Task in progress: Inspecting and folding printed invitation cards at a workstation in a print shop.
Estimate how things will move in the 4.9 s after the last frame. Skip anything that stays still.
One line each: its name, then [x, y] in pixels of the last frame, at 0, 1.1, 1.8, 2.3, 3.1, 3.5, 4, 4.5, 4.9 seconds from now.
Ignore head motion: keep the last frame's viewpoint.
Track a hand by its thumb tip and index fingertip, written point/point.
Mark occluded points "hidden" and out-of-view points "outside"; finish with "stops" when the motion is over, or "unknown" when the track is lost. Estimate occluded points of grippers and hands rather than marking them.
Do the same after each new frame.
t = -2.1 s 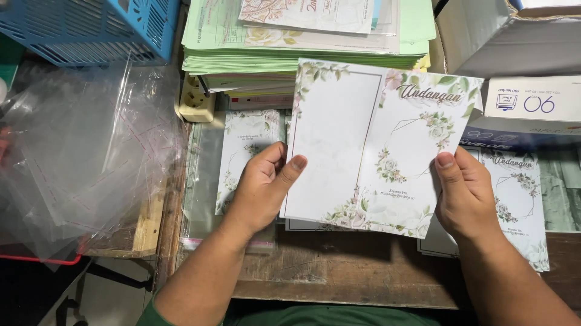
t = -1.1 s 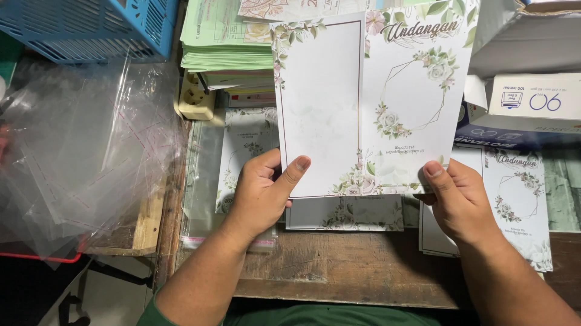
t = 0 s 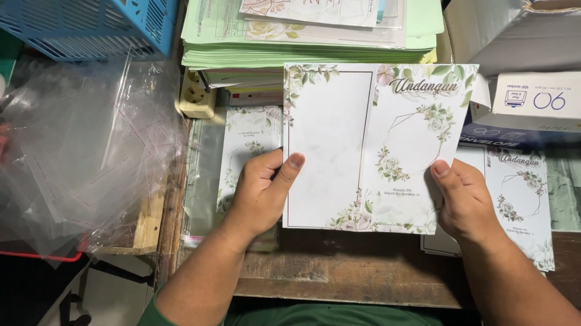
floral invitation card: [370, 149] [364, 192] [365, 207] [363, 204] [361, 191] [360, 187] [367, 179] [354, 154] [364, 149]
left hand: [298, 159]/[275, 186] [301, 161]/[281, 184] [295, 155]/[276, 176] [297, 156]/[278, 184] [300, 155]/[279, 179] [298, 151]/[279, 179] [297, 151]/[291, 171] [297, 151]/[275, 178] [313, 150]/[298, 176]
right hand: [438, 164]/[450, 195] [437, 170]/[442, 197] [439, 169]/[449, 196] [447, 163]/[457, 194] [435, 163]/[444, 194] [434, 160]/[443, 191] [440, 154]/[436, 183] [423, 157]/[428, 191] [437, 154]/[421, 186]

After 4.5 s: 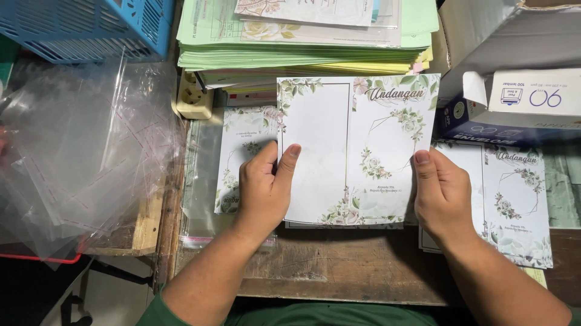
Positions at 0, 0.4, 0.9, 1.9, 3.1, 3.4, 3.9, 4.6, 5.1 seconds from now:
floral invitation card: [351, 152] [359, 148] [361, 141] [370, 131] [345, 170] [344, 171] [342, 171] [332, 180] [332, 180]
left hand: [294, 150]/[272, 177] [309, 149]/[295, 175] [304, 155]/[279, 174] [326, 183]/[334, 144] [302, 178]/[287, 135] [302, 176]/[286, 131] [299, 175]/[281, 131] [342, 245]/[359, 173] [337, 237]/[355, 175]
right hand: [421, 154]/[426, 189] [435, 152]/[419, 184] [427, 155]/[434, 185] [413, 179]/[403, 145] [393, 176]/[394, 139] [392, 178]/[388, 149] [387, 177]/[383, 154] [388, 181]/[370, 157] [354, 141]/[336, 101]

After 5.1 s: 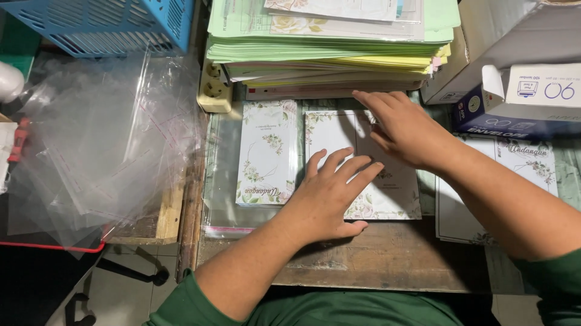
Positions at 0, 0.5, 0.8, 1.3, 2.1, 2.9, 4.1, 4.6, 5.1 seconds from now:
floral invitation card: [267, 152] [267, 152] [267, 152] [290, 131] [418, 146] [412, 152] [407, 128] [421, 155] [439, 121]
clear plastic sleeve: hidden hidden hidden hidden [365, 98] [358, 133] [363, 133] [352, 130] [340, 128]
left hand: [359, 226]/[380, 165] [359, 221]/[378, 163] [326, 161]/[298, 138] [276, 160]/[276, 141] [293, 137]/[277, 106] [334, 158]/[331, 139] [304, 151]/[311, 144] [369, 207]/[340, 132] [256, 125]/[240, 88]
right hand: [374, 134]/[357, 95] [367, 133]/[351, 102] [384, 162]/[370, 112] [422, 180]/[407, 141] [481, 145]/[482, 124] [467, 144]/[476, 126] [447, 162]/[445, 144] [474, 156]/[463, 114] [481, 141]/[477, 167]

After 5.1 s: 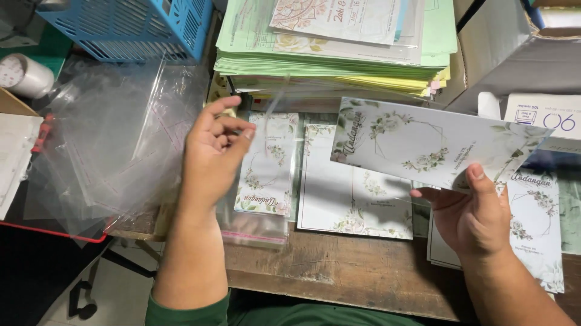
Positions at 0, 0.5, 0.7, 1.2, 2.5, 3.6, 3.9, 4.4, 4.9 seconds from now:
floral invitation card: [431, 145] [428, 163] [435, 172] [465, 123] [388, 202] [329, 183] [328, 184] [332, 183] [373, 181]
clear plastic sleeve: [331, 145] [361, 166] [355, 203] [146, 75] hidden hidden hidden hidden hidden
left hand: [251, 136]/[239, 101] [308, 182]/[284, 108] [312, 196]/[313, 130] [142, 119]/[115, 116] [362, 282]/[362, 178] [343, 238]/[344, 143] [342, 244]/[341, 144] [343, 243]/[339, 148] [347, 189]/[332, 151]
right hand: [474, 168]/[468, 194] [483, 174]/[443, 166] [490, 176]/[450, 147] [516, 155]/[487, 125] [419, 193]/[431, 145] [392, 205]/[387, 170] [392, 207]/[389, 173] [400, 203]/[405, 190] [418, 197]/[405, 181]

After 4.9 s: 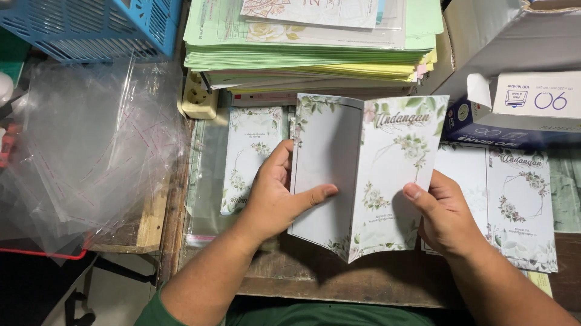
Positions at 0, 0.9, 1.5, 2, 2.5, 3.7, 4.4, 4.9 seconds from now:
floral invitation card: [361, 177] [367, 165] [365, 159] [360, 163] [360, 150] [355, 169] [364, 141] [372, 152]
left hand: [335, 188]/[317, 147] [295, 157]/[284, 178] [292, 156]/[282, 176] [302, 157]/[292, 156] [303, 160]/[288, 152] [305, 162]/[290, 145] [306, 173]/[307, 142] [311, 196]/[323, 153]
right hand: [409, 190]/[395, 173] [440, 161]/[426, 181] [438, 163]/[433, 189] [411, 181]/[420, 157] [410, 169]/[430, 154] [421, 168]/[432, 153] [427, 186]/[418, 149] [428, 196]/[419, 139]

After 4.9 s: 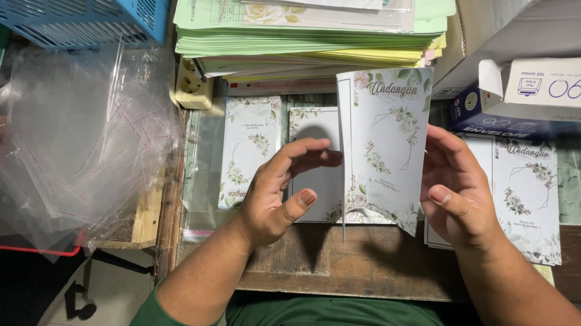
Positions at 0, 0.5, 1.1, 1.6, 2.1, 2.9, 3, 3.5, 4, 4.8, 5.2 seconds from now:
floral invitation card: [377, 145] [374, 154] [366, 148] [350, 164] stops
left hand: [313, 193]/[325, 145] [327, 211]/[327, 148] [303, 156]/[287, 116] [303, 168]/[294, 132] [303, 169]/[296, 138] [326, 189]/[315, 149] [337, 209]/[334, 160] [343, 210]/[325, 146] [341, 223]/[328, 153] [340, 240]/[359, 188] [338, 227]/[357, 190]
right hand: [435, 191]/[426, 130] [434, 191]/[425, 138] [421, 153]/[447, 109] [396, 171]/[407, 128] [395, 167]/[397, 136] [382, 177]/[389, 142] [373, 186]/[377, 146] [374, 181]/[377, 149] [377, 186]/[379, 154] [341, 121]/[339, 100] [341, 122]/[340, 108]

